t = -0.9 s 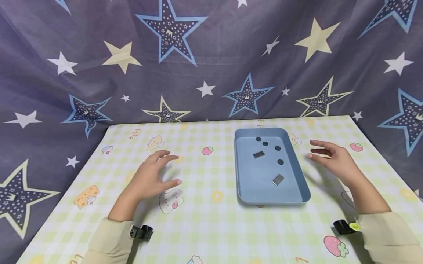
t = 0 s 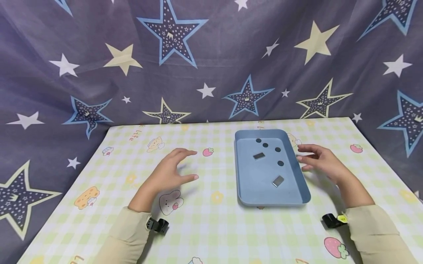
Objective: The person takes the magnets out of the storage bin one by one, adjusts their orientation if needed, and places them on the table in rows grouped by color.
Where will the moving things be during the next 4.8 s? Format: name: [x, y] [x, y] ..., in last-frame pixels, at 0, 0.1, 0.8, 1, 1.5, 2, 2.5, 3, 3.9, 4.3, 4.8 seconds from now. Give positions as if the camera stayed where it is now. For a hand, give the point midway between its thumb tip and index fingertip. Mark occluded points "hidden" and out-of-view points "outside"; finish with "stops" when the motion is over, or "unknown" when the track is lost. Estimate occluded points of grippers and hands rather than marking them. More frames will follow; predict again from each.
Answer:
left hand: [193, 164] [195, 163] [205, 162] [207, 163] [215, 162] [223, 159] [232, 156] [241, 153] [254, 150] [257, 146] [260, 146]

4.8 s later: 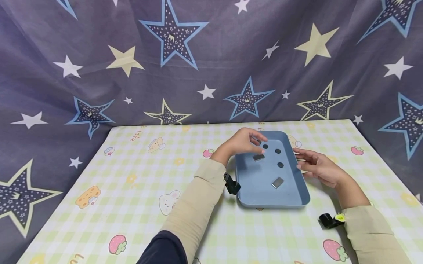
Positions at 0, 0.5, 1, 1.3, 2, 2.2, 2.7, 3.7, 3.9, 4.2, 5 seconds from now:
silver rectangular magnet: [258, 157] [258, 157] [260, 157] [260, 157] [259, 160] [259, 160] [263, 159] [245, 152] [239, 151] [230, 152] [216, 155]
left hand: [260, 147] [257, 151] [256, 157] [256, 158] [257, 163] [257, 164] [261, 156] [242, 151] [237, 151] [227, 151] [211, 154]

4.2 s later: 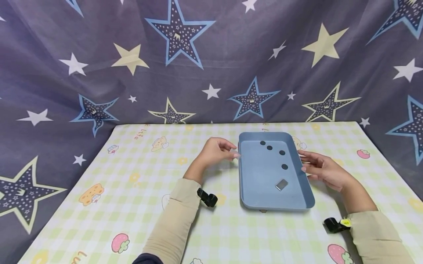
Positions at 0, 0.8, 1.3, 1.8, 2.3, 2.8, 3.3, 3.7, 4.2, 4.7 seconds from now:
silver rectangular magnet: [235, 153] [220, 156] [217, 159] [217, 160] [215, 160] stops
left hand: [231, 152] [215, 154] [212, 157] [211, 159] [210, 160] [209, 161] [208, 162] [208, 162] [209, 160] [213, 156]

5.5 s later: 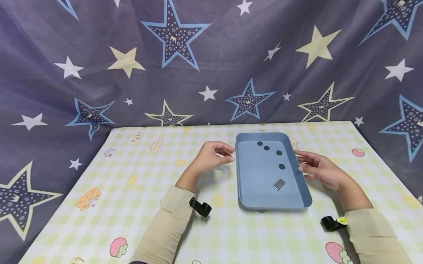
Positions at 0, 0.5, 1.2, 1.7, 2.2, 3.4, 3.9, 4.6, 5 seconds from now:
silver rectangular magnet: [279, 185] [279, 185] [279, 185] [279, 185] [279, 185] [279, 184] [278, 183] [280, 171] [272, 163]
left hand: [228, 155] [242, 151] [260, 149] [271, 155] [277, 166] [273, 185] [274, 182] [276, 170] [268, 163]

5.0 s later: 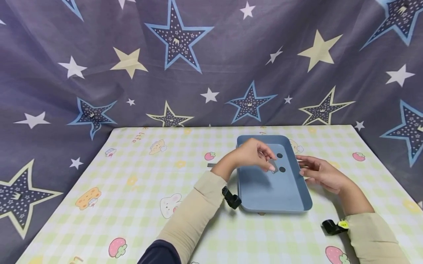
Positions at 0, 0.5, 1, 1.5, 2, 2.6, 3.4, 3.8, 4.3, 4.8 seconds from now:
silver rectangular magnet: [273, 166] [257, 163] [244, 165] [232, 159] [224, 155] [215, 154] [202, 155] [196, 155] [193, 159] [190, 162]
left hand: [268, 165] [252, 162] [239, 164] [226, 158] [217, 154] [209, 154] [196, 154] [189, 155] [187, 158] [184, 160]

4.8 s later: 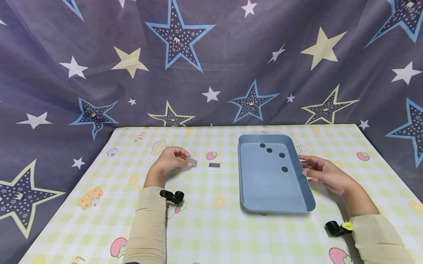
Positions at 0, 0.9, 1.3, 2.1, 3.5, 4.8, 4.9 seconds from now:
left hand: [186, 160] [181, 163] [181, 162] [183, 157] [205, 144] [233, 141] [235, 141]

